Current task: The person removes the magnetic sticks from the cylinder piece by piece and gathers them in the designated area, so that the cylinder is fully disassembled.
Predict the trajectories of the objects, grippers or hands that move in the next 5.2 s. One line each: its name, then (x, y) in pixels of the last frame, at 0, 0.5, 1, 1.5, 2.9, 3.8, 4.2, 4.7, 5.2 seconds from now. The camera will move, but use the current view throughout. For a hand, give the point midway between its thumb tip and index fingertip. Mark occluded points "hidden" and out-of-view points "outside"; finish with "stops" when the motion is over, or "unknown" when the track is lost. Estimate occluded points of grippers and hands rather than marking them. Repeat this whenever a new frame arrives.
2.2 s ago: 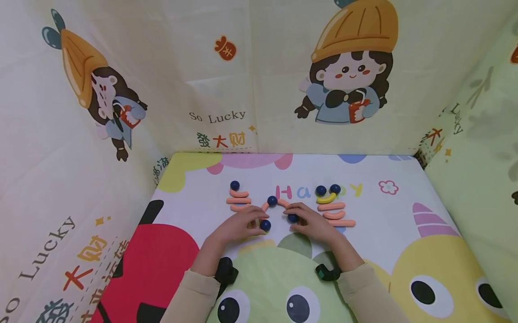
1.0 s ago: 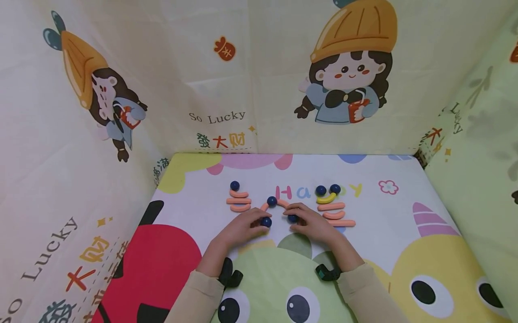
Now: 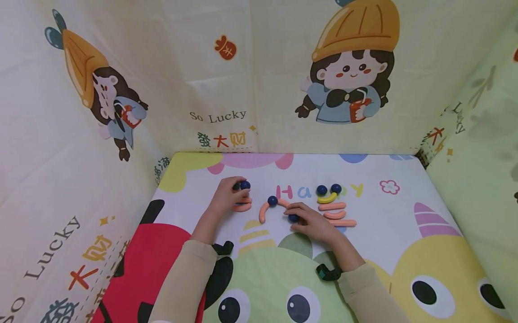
curved pink magnetic stick: (262, 212) (262, 212) (262, 212) (262, 212) (265, 208) (263, 209) (262, 214) (262, 220) (249, 220)
left hand: (247, 187) (248, 183) (248, 184) (241, 183) (268, 206) (267, 206) (263, 206) (260, 211) (244, 213)

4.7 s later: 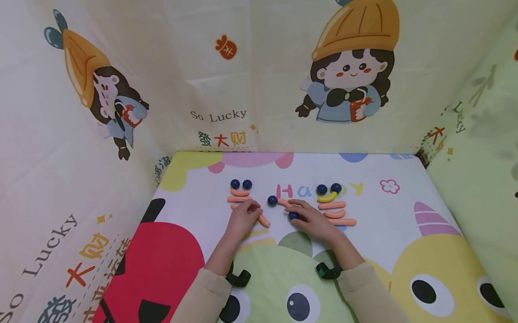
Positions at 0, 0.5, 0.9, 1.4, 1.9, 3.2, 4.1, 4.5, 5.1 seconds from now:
curved pink magnetic stick: (262, 219) (250, 219) (243, 217) (242, 214) (243, 212) (238, 212) stops
dark blue magnetic ball: (272, 201) (272, 201) (272, 201) (272, 201) (272, 201) (273, 198) (269, 198) (271, 202) (236, 177)
left hand: (261, 210) (244, 212) (235, 211) (233, 210) (233, 207) (277, 200) (273, 200) (274, 204) (239, 175)

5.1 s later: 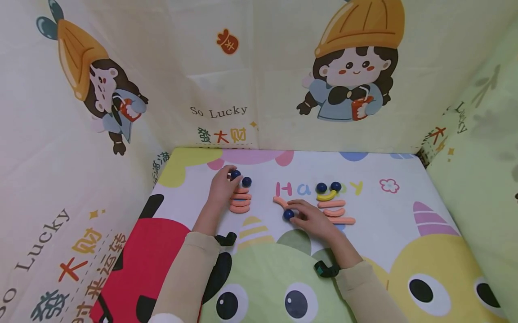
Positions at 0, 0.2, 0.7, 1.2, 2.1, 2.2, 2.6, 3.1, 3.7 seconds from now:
curved pink magnetic stick: (282, 203) (282, 202) (282, 203) (282, 202) (283, 203) (282, 203) (280, 203) (275, 205) (258, 206)
left hand: (239, 173) (237, 170) (243, 170) (242, 170) (279, 198) (279, 199) (279, 204) (272, 205) (253, 208)

